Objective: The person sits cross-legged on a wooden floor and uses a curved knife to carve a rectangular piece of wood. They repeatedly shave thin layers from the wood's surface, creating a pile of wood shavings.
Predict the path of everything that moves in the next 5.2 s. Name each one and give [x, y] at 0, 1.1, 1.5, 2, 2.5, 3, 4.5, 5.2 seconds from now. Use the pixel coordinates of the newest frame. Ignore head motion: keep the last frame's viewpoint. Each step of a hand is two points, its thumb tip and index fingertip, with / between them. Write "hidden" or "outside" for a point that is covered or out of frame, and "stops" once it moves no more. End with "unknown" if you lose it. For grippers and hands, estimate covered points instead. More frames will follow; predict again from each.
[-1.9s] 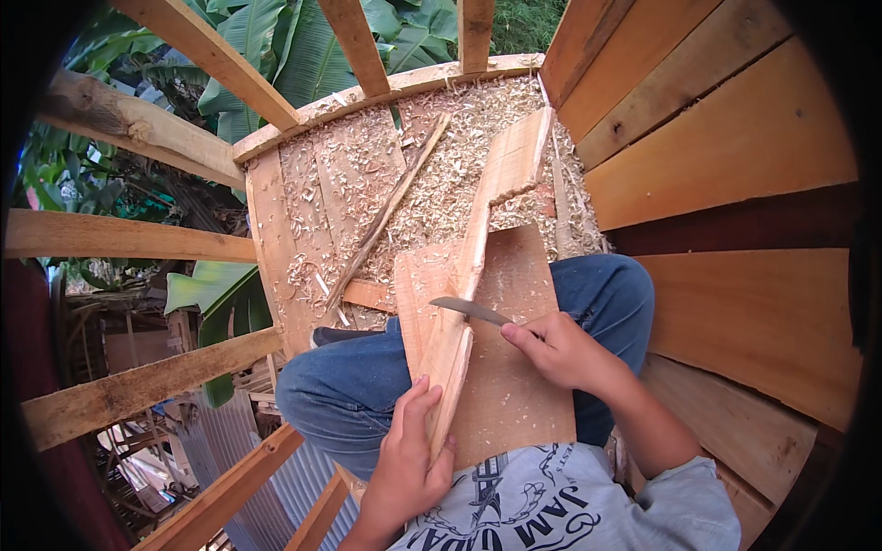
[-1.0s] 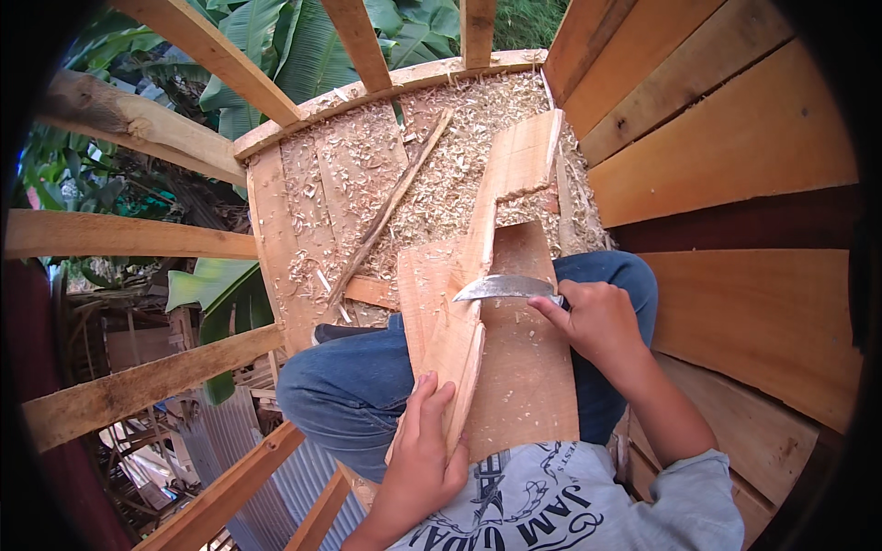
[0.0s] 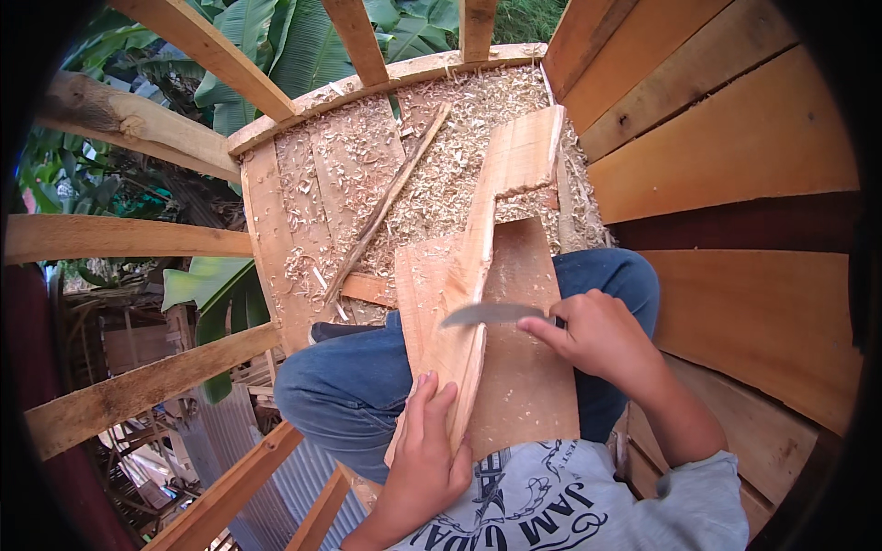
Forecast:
notched wooden plank: [473, 264] [466, 260] [464, 259] [466, 254] [465, 250] [473, 255] [457, 249] [487, 265]
curved knife: [507, 314] [490, 311] [491, 302] [494, 274] [489, 275] [494, 283] [479, 288] [547, 256]
right hand: [528, 322]/[570, 334] [503, 326]/[541, 336] [503, 317]/[535, 325] [508, 288]/[549, 290] [505, 297]/[540, 298] [506, 299]/[547, 298] [500, 296]/[537, 291] [554, 275]/[580, 284]

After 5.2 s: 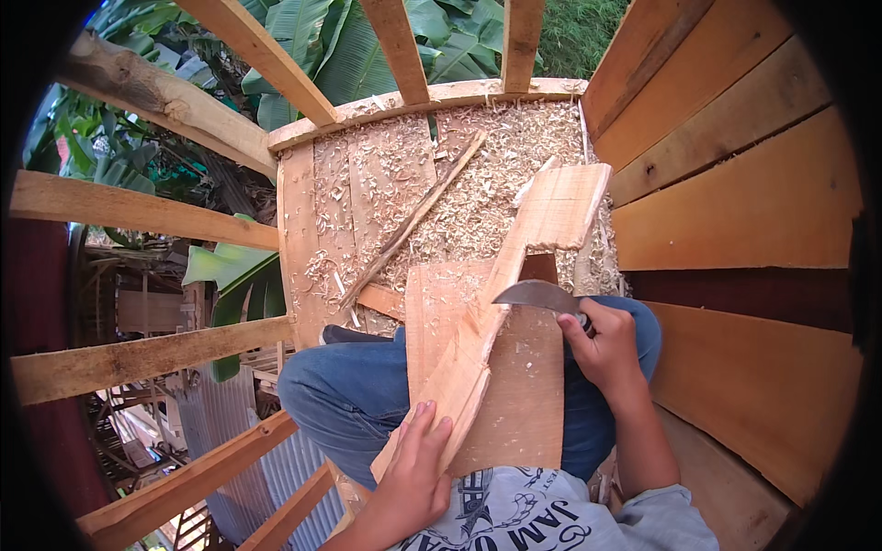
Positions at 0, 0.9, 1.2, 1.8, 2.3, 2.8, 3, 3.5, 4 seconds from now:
notched wooden plank: [493, 299] [460, 372] [468, 374] [470, 374] [475, 371] [479, 379] [482, 367] [483, 371] [476, 374]
curved knife: [553, 298] [516, 358] [507, 369] [517, 355] [516, 355] [527, 355] [500, 384] [493, 397] [521, 341]
left hand: [438, 470]/[443, 422] [372, 508]/[378, 466] [379, 505]/[387, 464] [385, 506]/[394, 471] [395, 511]/[402, 477] [403, 515]/[411, 480] stops
right hand: [556, 317]/[581, 327] [532, 389]/[548, 368] [531, 395]/[540, 383] [536, 376]/[552, 376] [527, 383]/[547, 382] [543, 378]/[558, 379] [522, 402]/[539, 399] [516, 408]/[536, 402] [529, 379]/[549, 381]

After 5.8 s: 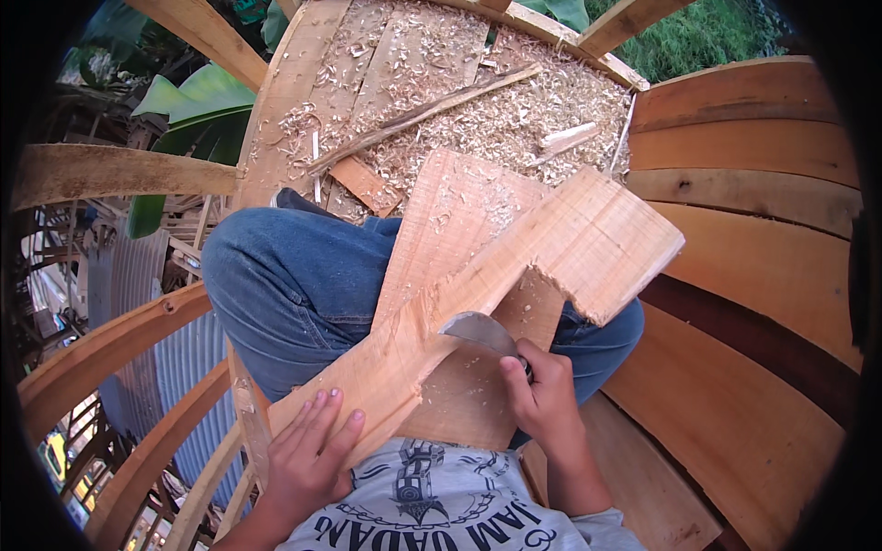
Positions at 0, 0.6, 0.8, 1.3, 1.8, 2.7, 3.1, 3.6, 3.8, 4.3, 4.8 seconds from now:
notched wooden plank: [466, 299] [458, 289] [455, 289] [453, 290] [453, 277] [438, 270] [422, 252] [420, 243] [407, 250] [408, 255] [406, 241]
curved knife: [493, 336] [511, 297] [511, 296] [540, 270] [489, 297] [459, 294] [492, 229] [437, 272] [465, 242] [462, 253] [462, 235]
left hand: [334, 452]/[358, 413] [334, 452]/[357, 409] [332, 452]/[355, 408] [327, 451]/[348, 404] [320, 449]/[339, 399] [316, 437]/[328, 394] [317, 429]/[322, 381] [302, 421]/[302, 375] [299, 423]/[299, 373] [295, 416]/[297, 371] [290, 412]/[290, 367]
right hand: [492, 358]/[514, 366] [506, 316]/[545, 326] [509, 312]/[548, 323] [538, 293]/[559, 312] [493, 316]/[530, 336] [469, 314]/[505, 328] [495, 251]/[535, 273] [451, 293]/[488, 310] [470, 267]/[507, 289] [470, 278]/[500, 300] [467, 264]/[504, 285]

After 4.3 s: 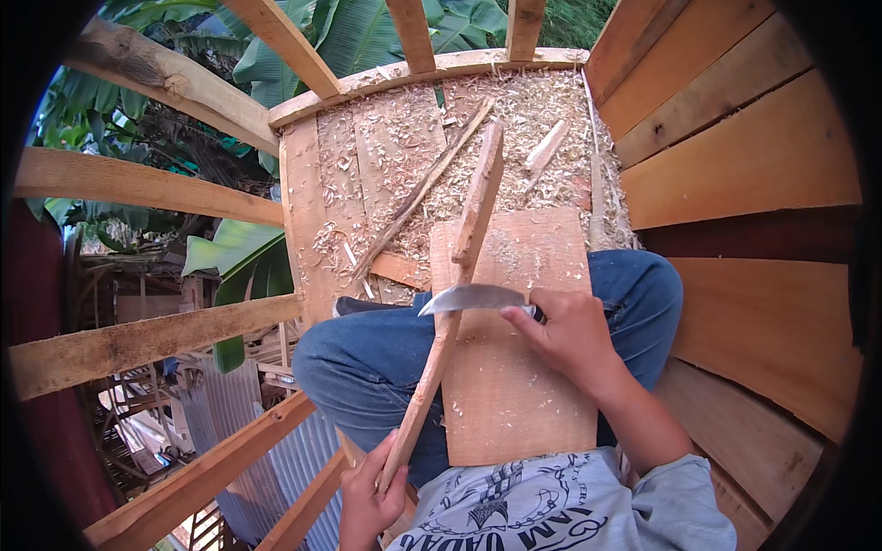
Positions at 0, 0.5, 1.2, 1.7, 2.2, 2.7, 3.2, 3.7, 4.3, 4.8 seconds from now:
notched wooden plank: [452, 314] [446, 303] [448, 292] [450, 298] [466, 298] [461, 302] [467, 304] [463, 306] [461, 301] [448, 298]
curved knife: [489, 296] [485, 282] [478, 310] [536, 227] [481, 326] [500, 277] [486, 322] [506, 277] [481, 322] [504, 263]
left hand: [401, 468]/[392, 431] [396, 466]/[386, 430] [401, 467]/[391, 432] [410, 471]/[400, 434] [413, 468]/[406, 433] [413, 469]/[406, 430] [417, 472]/[409, 436] [422, 472]/[412, 431] [417, 471]/[407, 430] [412, 469]/[401, 429]
right hand: [500, 314]/[539, 319] [496, 304]/[538, 305] [497, 325]/[533, 332] [551, 247]/[582, 260] [503, 339]/[538, 343] [514, 292]/[555, 297] [506, 333]/[541, 341] [521, 291]/[562, 292] [495, 338]/[529, 341] [516, 284]/[550, 296]

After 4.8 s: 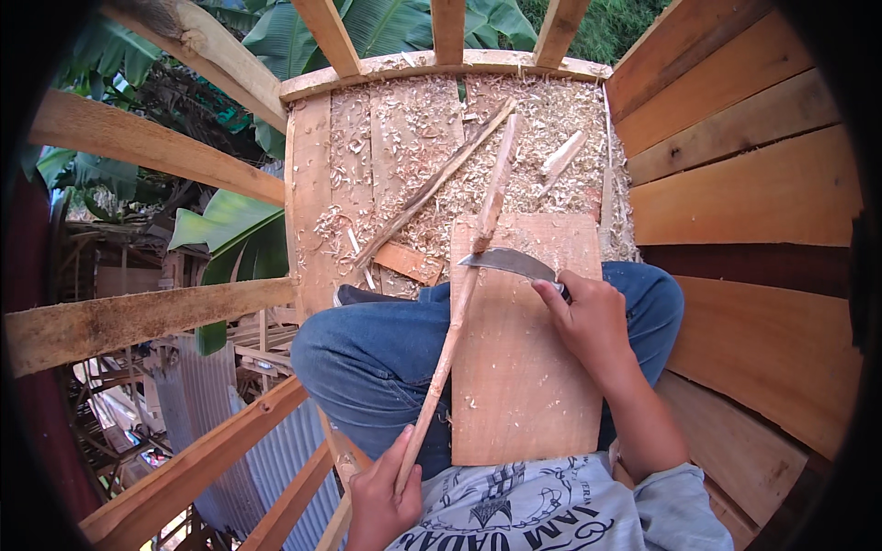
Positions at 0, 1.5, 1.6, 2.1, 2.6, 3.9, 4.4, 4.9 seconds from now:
notched wooden plank: [463, 295] [483, 312] [482, 312] [490, 318] [489, 326] [439, 282] [474, 299] [539, 352]
curved knife: [522, 264] [532, 254] [530, 253] [529, 280] [529, 295] [587, 178] [584, 201] [672, 181]
left hand: [416, 470]/[407, 428] [443, 482]/[438, 434] [442, 483]/[439, 435] [442, 486]/[443, 436] [445, 488]/[449, 436] [408, 478]/[388, 441] [419, 503]/[407, 480] [469, 495]/[488, 460]
right hand: [535, 286]/[563, 301] [542, 274]/[592, 272] [545, 269]/[593, 271] [542, 298]/[600, 293] [544, 304]/[598, 310] [578, 203]/[577, 209] [563, 222]/[561, 224] [647, 235]/[631, 231]

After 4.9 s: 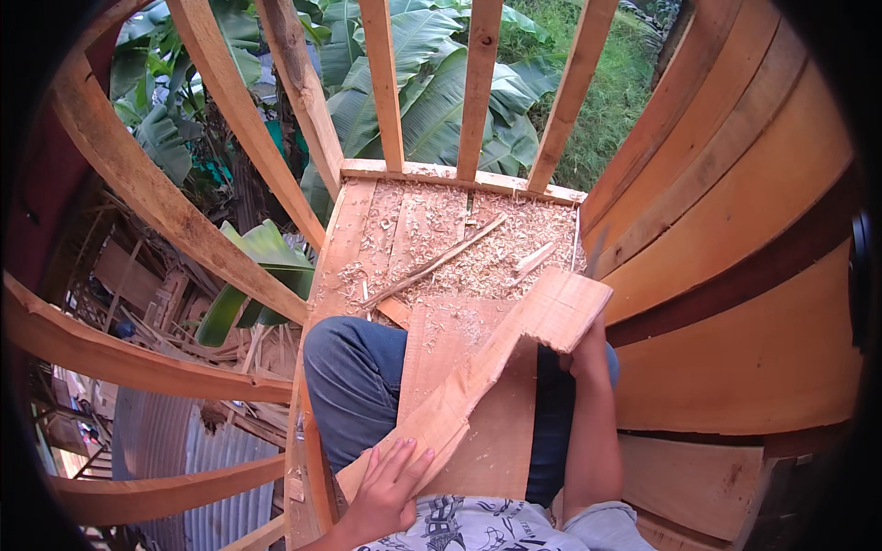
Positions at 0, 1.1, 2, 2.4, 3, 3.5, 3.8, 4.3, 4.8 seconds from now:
notched wooden plank: [482, 369] [479, 369] [483, 370] [483, 363] [480, 363] [479, 357] [476, 360] [474, 357] [477, 352]
curved knife: [594, 258] [505, 371] [522, 339] [509, 363] [516, 331] [504, 359] [511, 344] [510, 328] [506, 352]
left hand: [406, 495]/[429, 452] [413, 506]/[412, 447] [425, 503]/[418, 445] [431, 501]/[421, 445] [431, 503]/[428, 442] [430, 501]/[423, 440] [428, 502]/[422, 438] [429, 499]/[422, 434] [434, 491]/[425, 437]
right hand: [574, 297]/[564, 297] [510, 374]/[540, 386] [527, 350]/[543, 357] [508, 368]/[544, 380] [519, 341]/[548, 340] [502, 364]/[534, 379] [507, 350]/[542, 359] [510, 337]/[534, 359] [508, 357]/[547, 368]

